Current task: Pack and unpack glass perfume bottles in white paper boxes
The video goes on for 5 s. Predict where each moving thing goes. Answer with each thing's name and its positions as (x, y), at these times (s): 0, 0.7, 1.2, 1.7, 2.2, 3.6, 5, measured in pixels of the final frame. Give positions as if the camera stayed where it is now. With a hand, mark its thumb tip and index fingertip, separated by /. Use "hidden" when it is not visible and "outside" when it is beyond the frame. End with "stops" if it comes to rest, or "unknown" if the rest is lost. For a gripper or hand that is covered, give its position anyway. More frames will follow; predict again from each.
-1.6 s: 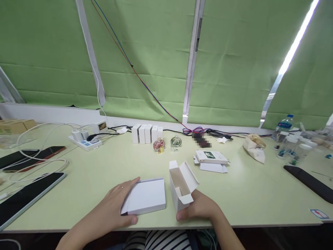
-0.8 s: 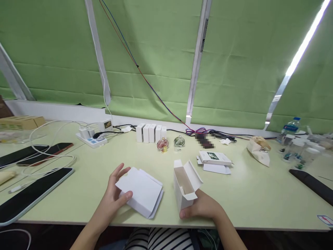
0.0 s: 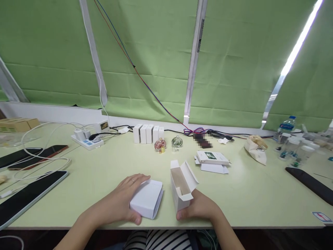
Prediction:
white paper perfume box: (182, 187) (182, 188) (180, 185) (178, 188) (178, 187) (180, 196) (182, 200)
white cardboard box liner: (147, 199) (141, 190) (137, 184) (156, 175) (158, 166) (160, 166) (174, 172)
right hand: (177, 223)/(173, 186) (177, 224)/(173, 186) (175, 217)/(174, 178) (175, 215)/(175, 172) (175, 215)/(175, 173) (187, 236)/(170, 181) (189, 228)/(171, 182)

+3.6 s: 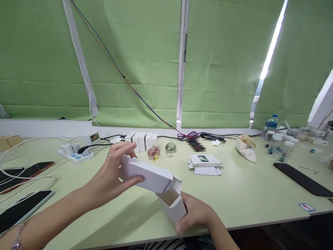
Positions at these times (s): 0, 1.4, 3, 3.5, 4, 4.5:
white cardboard box liner: (148, 175) (161, 180) (163, 183) (165, 196) (168, 198) (171, 199)
left hand: (138, 171)/(135, 146) (146, 156)/(161, 140) (155, 166)/(164, 173) (162, 182)/(175, 191) (171, 203)/(183, 208) (163, 205)/(175, 206)
right hand: (180, 245)/(162, 190) (181, 237)/(164, 190) (181, 235)/(162, 191) (182, 236)/(164, 188) (185, 241)/(164, 185) (176, 242)/(164, 191)

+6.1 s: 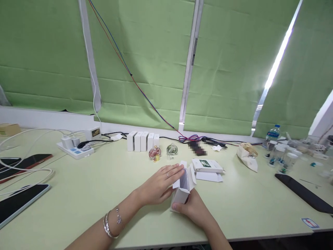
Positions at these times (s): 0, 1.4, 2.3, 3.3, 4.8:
white paper perfume box: (182, 189) (177, 188) (176, 189) (177, 197) (175, 186)
white cardboard box liner: (184, 181) (177, 184) (177, 182) (177, 193) (176, 180)
left hand: (172, 187)/(186, 172) (181, 208)/(174, 164) (180, 203)/(174, 168) (177, 218)/(177, 174) (178, 204)/(163, 162)
right hand: (172, 206)/(174, 185) (173, 212)/(176, 176) (174, 213)/(173, 183) (172, 213)/(172, 180) (173, 213)/(172, 184)

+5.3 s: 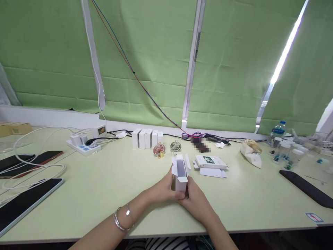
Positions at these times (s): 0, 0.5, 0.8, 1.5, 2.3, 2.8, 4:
white paper perfume box: (180, 177) (186, 170) stops
white cardboard box liner: (181, 169) (186, 163) stops
round pink glass perfume bottle: (159, 150) (159, 150) (159, 150) (154, 150) (164, 197) stops
small gold spray nozzle: (159, 157) (159, 157) (159, 157) (159, 157) (159, 157) hidden (164, 179)
right hand: (179, 195)/(181, 175) (188, 185)/(192, 172) (188, 185)/(193, 171) (187, 183)/(194, 169) (165, 207)/(164, 196) (164, 208)/(162, 191) (164, 208)/(162, 194)

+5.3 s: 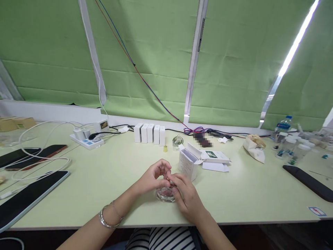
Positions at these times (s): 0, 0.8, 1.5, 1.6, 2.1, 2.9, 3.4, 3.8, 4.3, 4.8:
gold perfume cap: (165, 149) (165, 149) (165, 149) (165, 149) (165, 149) (165, 149) (160, 152) (156, 155) (168, 177) (167, 180)
left hand: (171, 185)/(169, 170) (169, 176)/(168, 178) (169, 184)/(164, 182) (168, 184)/(165, 181) (167, 185)/(163, 181) (164, 171)/(171, 174) (166, 153)/(170, 150) (161, 157)/(161, 152) (167, 179)/(172, 175) (160, 183)/(168, 173)
right hand: (175, 189)/(167, 175) (169, 195)/(165, 178) (170, 195)/(164, 177) (170, 195)/(164, 178) (171, 194)/(163, 178) (169, 195)/(165, 175) (167, 197)/(166, 173) (166, 198)/(166, 173) (167, 198)/(166, 173) (167, 196)/(168, 172)

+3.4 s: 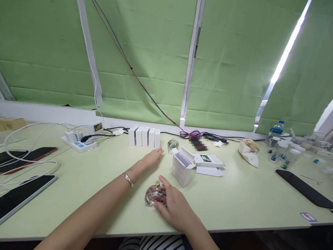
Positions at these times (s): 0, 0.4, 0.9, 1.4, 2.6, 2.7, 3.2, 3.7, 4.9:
white paper perfume box: (182, 169) (182, 169) (182, 169) (182, 169) (182, 169) (182, 169) (182, 169) (182, 169) (164, 173)
white cardboard box liner: (182, 160) (182, 160) (182, 160) (182, 160) (182, 160) (182, 160) (182, 160) (182, 160) (163, 168)
gold perfume cap: (153, 157) (149, 159) (158, 182) (158, 186) (158, 187) (157, 187) (158, 189) (158, 189) (179, 196)
left hand: (161, 157)/(165, 154) (155, 161)/(154, 156) (158, 185)/(163, 180) (151, 189)/(159, 178) (157, 198)/(157, 179) (157, 198)/(157, 180) (157, 199)/(158, 182) (158, 203)/(157, 181) (159, 187)/(163, 177)
right hand: (158, 204)/(159, 178) (157, 205)/(158, 178) (158, 204)/(159, 178) (159, 202)/(160, 177) (161, 203)/(159, 179) (162, 203)/(158, 180) (162, 203)/(158, 182) (161, 203)/(158, 181) (173, 201)/(192, 198)

